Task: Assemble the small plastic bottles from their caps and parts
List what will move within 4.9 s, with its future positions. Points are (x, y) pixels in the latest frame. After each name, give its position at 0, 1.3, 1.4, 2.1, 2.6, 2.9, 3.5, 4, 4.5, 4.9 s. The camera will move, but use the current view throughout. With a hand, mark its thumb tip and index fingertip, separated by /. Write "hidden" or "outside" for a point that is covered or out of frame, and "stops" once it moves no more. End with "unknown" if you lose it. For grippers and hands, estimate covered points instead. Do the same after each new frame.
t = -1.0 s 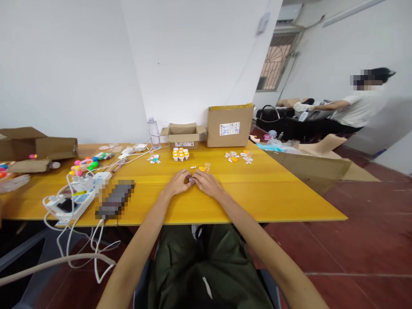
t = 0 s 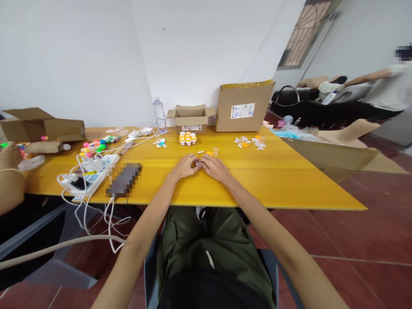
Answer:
round orange cap piece: (210, 154) (210, 154) (210, 154) (210, 154) (210, 154) (210, 154) (207, 154) (205, 156) (202, 156) (202, 157)
right hand: (198, 163)/(197, 165) (196, 163)/(195, 164) (196, 162)/(195, 164) (196, 163)/(195, 165) (196, 163)/(195, 165) (196, 163)/(195, 165) (210, 153)/(205, 153) (204, 158)/(200, 160) (201, 156)/(199, 159) (201, 153)/(200, 158)

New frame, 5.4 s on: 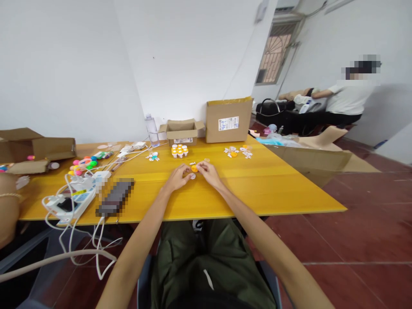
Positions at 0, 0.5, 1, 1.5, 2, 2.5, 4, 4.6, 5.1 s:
left hand: (193, 174)/(192, 174) (191, 166)/(189, 170) (192, 168)/(189, 168) (193, 168)/(190, 170) (192, 168)/(190, 169) (192, 169)/(190, 169) (194, 178)/(189, 172) stops
right hand: (194, 166)/(195, 169) (194, 166)/(193, 166) (192, 166)/(190, 167) (192, 167)/(190, 168) (192, 167)/(190, 170) (192, 168)/(191, 170) (190, 174)/(189, 172) stops

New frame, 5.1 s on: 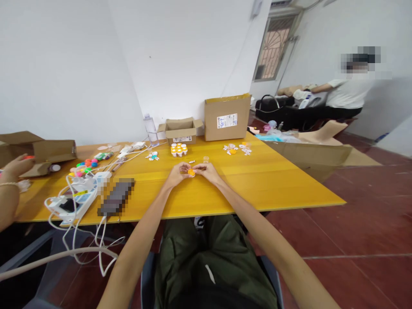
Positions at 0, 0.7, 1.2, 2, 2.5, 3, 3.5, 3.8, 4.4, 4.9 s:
left hand: (193, 177)/(190, 169) (195, 176)/(190, 170) (195, 177)/(190, 170) (194, 177)/(191, 169) (182, 167)/(183, 164) (185, 171)/(188, 169) (184, 170)/(187, 171) (184, 171)/(185, 167) (185, 167)/(185, 165) (188, 167)/(187, 164)
right hand: (190, 172)/(190, 171) (190, 172)/(190, 171) (190, 173)/(190, 172) (201, 161)/(198, 163) (202, 168)/(201, 169) (199, 169)/(196, 170) (195, 169)/(189, 164) (194, 166)/(189, 166) (191, 162)/(186, 164) (188, 165)/(183, 167)

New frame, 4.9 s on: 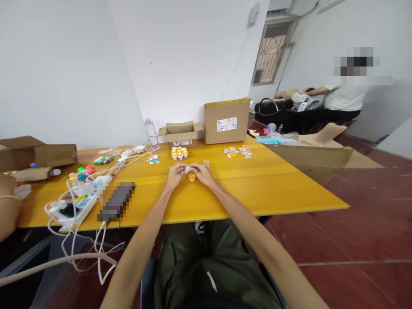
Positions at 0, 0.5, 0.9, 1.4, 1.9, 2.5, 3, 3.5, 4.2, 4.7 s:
small white strip: (189, 168) (189, 169) (189, 168) (189, 168) (188, 168) (187, 169) (185, 166) (179, 166) (185, 167) (186, 167)
small white backing tab: (186, 169) (187, 170) (187, 169) (186, 169) (186, 169) (185, 170) (183, 165) (178, 165) (183, 167) (184, 167)
left hand: (189, 171)/(188, 168) (189, 171)/(189, 167) (189, 171)/(188, 166) (189, 171)/(187, 167) (189, 170)/(186, 167) (189, 170)/(186, 169) (186, 166)/(183, 165) (181, 164)/(180, 163) (186, 168)/(183, 167) (189, 170)/(186, 167)
right hand: (189, 169)/(184, 170) (188, 169)/(184, 170) (188, 169)/(184, 171) (187, 169)/(185, 172) (187, 169)/(186, 171) (187, 169)/(187, 172) (194, 164)/(192, 167) (199, 172)/(196, 174) (187, 167)/(186, 167) (187, 165)/(186, 166)

